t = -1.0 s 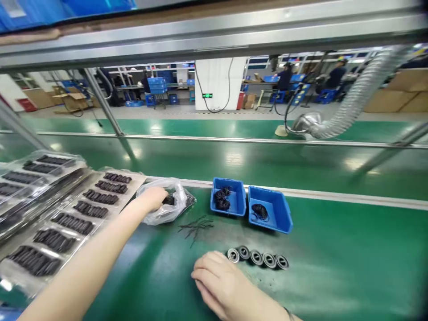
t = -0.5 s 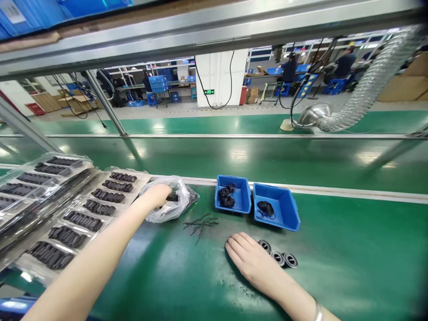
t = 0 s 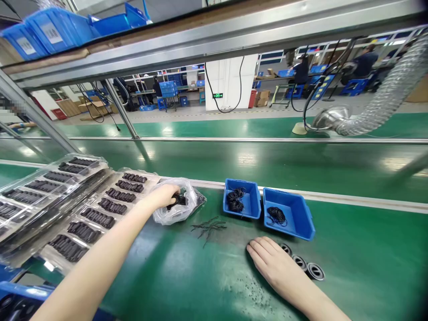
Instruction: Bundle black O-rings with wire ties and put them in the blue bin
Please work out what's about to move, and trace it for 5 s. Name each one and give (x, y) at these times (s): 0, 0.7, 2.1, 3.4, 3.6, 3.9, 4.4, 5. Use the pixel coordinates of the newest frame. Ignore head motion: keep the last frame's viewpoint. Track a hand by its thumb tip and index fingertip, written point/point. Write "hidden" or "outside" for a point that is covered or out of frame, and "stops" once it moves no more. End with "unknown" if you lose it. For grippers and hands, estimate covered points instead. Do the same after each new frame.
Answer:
large bunch of black O-rings: (178, 198) (171, 196) (230, 238) (227, 242) stops
left hand: (180, 200)/(181, 195) (171, 196)/(175, 196) (231, 237)/(235, 228) (231, 243)/(236, 230) (232, 246)/(235, 230) (234, 248)/(236, 231) (234, 244)/(236, 232) (234, 248)/(237, 234)
right hand: (260, 258)/(247, 249) (248, 257)/(237, 250) (237, 238)/(233, 231) (238, 242)/(230, 233) (240, 242)/(230, 230) (240, 239)/(236, 236) (240, 239)/(235, 239) (239, 239)/(239, 243)

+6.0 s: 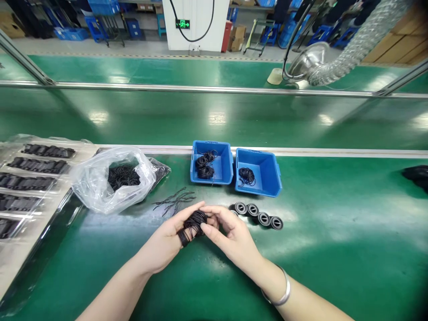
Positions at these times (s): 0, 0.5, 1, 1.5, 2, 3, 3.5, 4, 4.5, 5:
large bunch of black O-rings: (193, 225) (194, 222) (195, 222) (192, 226) (191, 226) (192, 228) (188, 229) (189, 235) (188, 236) (186, 241)
left hand: (199, 229)/(204, 204) (196, 224)/(200, 199) (196, 226)/(201, 201) (197, 227)/(204, 205) (200, 225)/(204, 207) (191, 227)/(205, 211) (189, 224)/(200, 219) (191, 229)/(201, 226) (189, 229)/(201, 227) (187, 233)/(197, 231)
right hand: (203, 226)/(200, 212) (203, 225)/(199, 215) (204, 222)/(200, 214) (207, 222)/(199, 214) (203, 228)/(195, 215) (200, 233)/(199, 219) (204, 230)/(201, 226) (203, 240)/(205, 239) (201, 242)/(201, 237) (204, 235)/(206, 243)

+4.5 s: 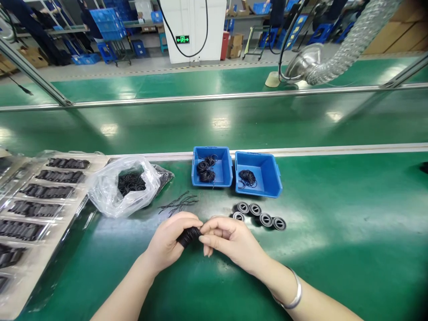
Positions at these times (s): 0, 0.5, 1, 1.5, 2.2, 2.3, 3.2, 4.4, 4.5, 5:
large bunch of black O-rings: (189, 236) (187, 241) (187, 239) (189, 242) (175, 228) (172, 225) (185, 236) (183, 231) stops
small bunch of black O-rings: hidden hidden hidden hidden (209, 214) (214, 209) (221, 222) (229, 133) (235, 131) (269, 141)
tied black O-ring bundle: (210, 161) (210, 161) (210, 161) (210, 161) (210, 161) (210, 161) (210, 161) (216, 152) (218, 155) (250, 162)
left hand: (191, 230)/(202, 228) (189, 234)/(198, 231) (190, 234)/(200, 230) (189, 236)/(204, 231) (182, 222)/(188, 221) (180, 219)/(184, 217) (195, 233)/(198, 229) (192, 230)/(194, 224) stops
right hand: (201, 240)/(202, 237) (203, 234)/(206, 243) (200, 240)/(203, 243) (203, 235)/(206, 243) (217, 212)/(213, 220) (219, 213)/(215, 216) (202, 232)/(203, 239) (216, 144)/(222, 149) (220, 142)/(227, 146) (254, 145)/(264, 153)

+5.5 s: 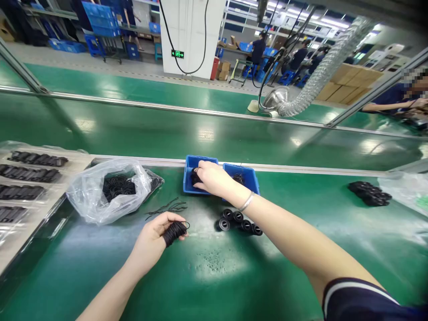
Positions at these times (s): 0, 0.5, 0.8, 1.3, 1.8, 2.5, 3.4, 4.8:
small bunch of black O-rings: (241, 166) (224, 178) (212, 218) (207, 226) (207, 226) (207, 224) (208, 228) (212, 216)
tied black O-ring bundle: (197, 177) (205, 171) stops
left hand: (183, 231)/(184, 225) (181, 230)/(182, 226) (179, 231)/(182, 227) (183, 233)/(190, 232) (187, 239)/(192, 231) (185, 232)/(189, 229) (186, 234)/(190, 231) (179, 225)/(181, 224)
right hand: (196, 183)/(198, 176) (204, 185)/(202, 189) (200, 222)/(191, 229) (189, 242)/(191, 241) (195, 235)/(201, 243) (194, 234)/(193, 236) (191, 241)/(191, 239) (207, 219)/(204, 220)

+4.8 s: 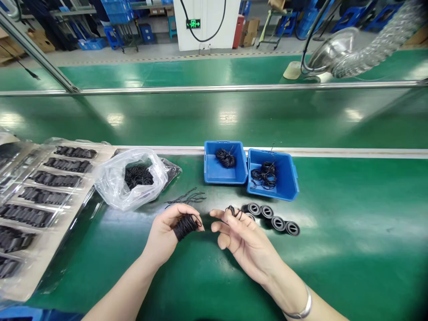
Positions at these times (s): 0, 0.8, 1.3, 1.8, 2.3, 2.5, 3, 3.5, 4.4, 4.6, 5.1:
large bunch of black O-rings: (185, 226) (192, 230) (191, 233) (191, 233) (194, 233) (194, 234) (185, 227) (195, 234) (186, 229) (189, 229) (192, 237)
small bunch of black O-rings: (233, 212) (232, 222) (231, 224) (231, 224) (225, 227) (227, 227) (232, 214) (229, 216) (230, 216) (233, 215) (229, 224)
left hand: (194, 220)/(197, 218) (199, 226)/(203, 223) (198, 228)/(205, 230) (199, 228)/(204, 232) (201, 227)/(206, 228) (203, 230)/(207, 228) (197, 219)/(198, 220) (202, 230)/(207, 227) (198, 225)/(200, 222) (199, 226)/(202, 221) (203, 232)/(209, 229)
right hand: (227, 216)/(223, 216) (216, 228)/(217, 236) (214, 229)/(213, 237) (215, 230)/(211, 237) (208, 238)/(206, 236) (209, 237)/(213, 243) (228, 217)/(224, 219) (228, 214)/(223, 226) (225, 220)/(224, 226) (226, 217)/(222, 223) (213, 232)/(215, 240)

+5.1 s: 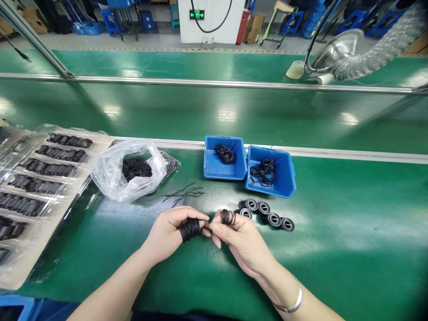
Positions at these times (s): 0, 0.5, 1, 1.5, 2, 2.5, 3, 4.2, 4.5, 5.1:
small bunch of black O-rings: (228, 218) (234, 210) (227, 220) (224, 222) (226, 221) (226, 221) (227, 223) (229, 218) (226, 222) (231, 206)
left hand: (202, 225)/(208, 222) (200, 219)/(207, 214) (203, 227)/(209, 222) (201, 227)/(208, 223) (200, 227)/(208, 225) (206, 232)/(209, 226) (204, 226)/(203, 221) (202, 224)/(204, 220) (202, 226)/(206, 222) (199, 220)/(199, 214)
right hand: (211, 225)/(213, 233) (221, 214)/(219, 222) (207, 234)/(211, 238) (207, 236)/(211, 239) (210, 230)/(216, 244) (212, 229)/(214, 238) (207, 230)/(206, 232) (210, 229)/(208, 225) (205, 235)/(206, 236) (232, 210)/(227, 212)

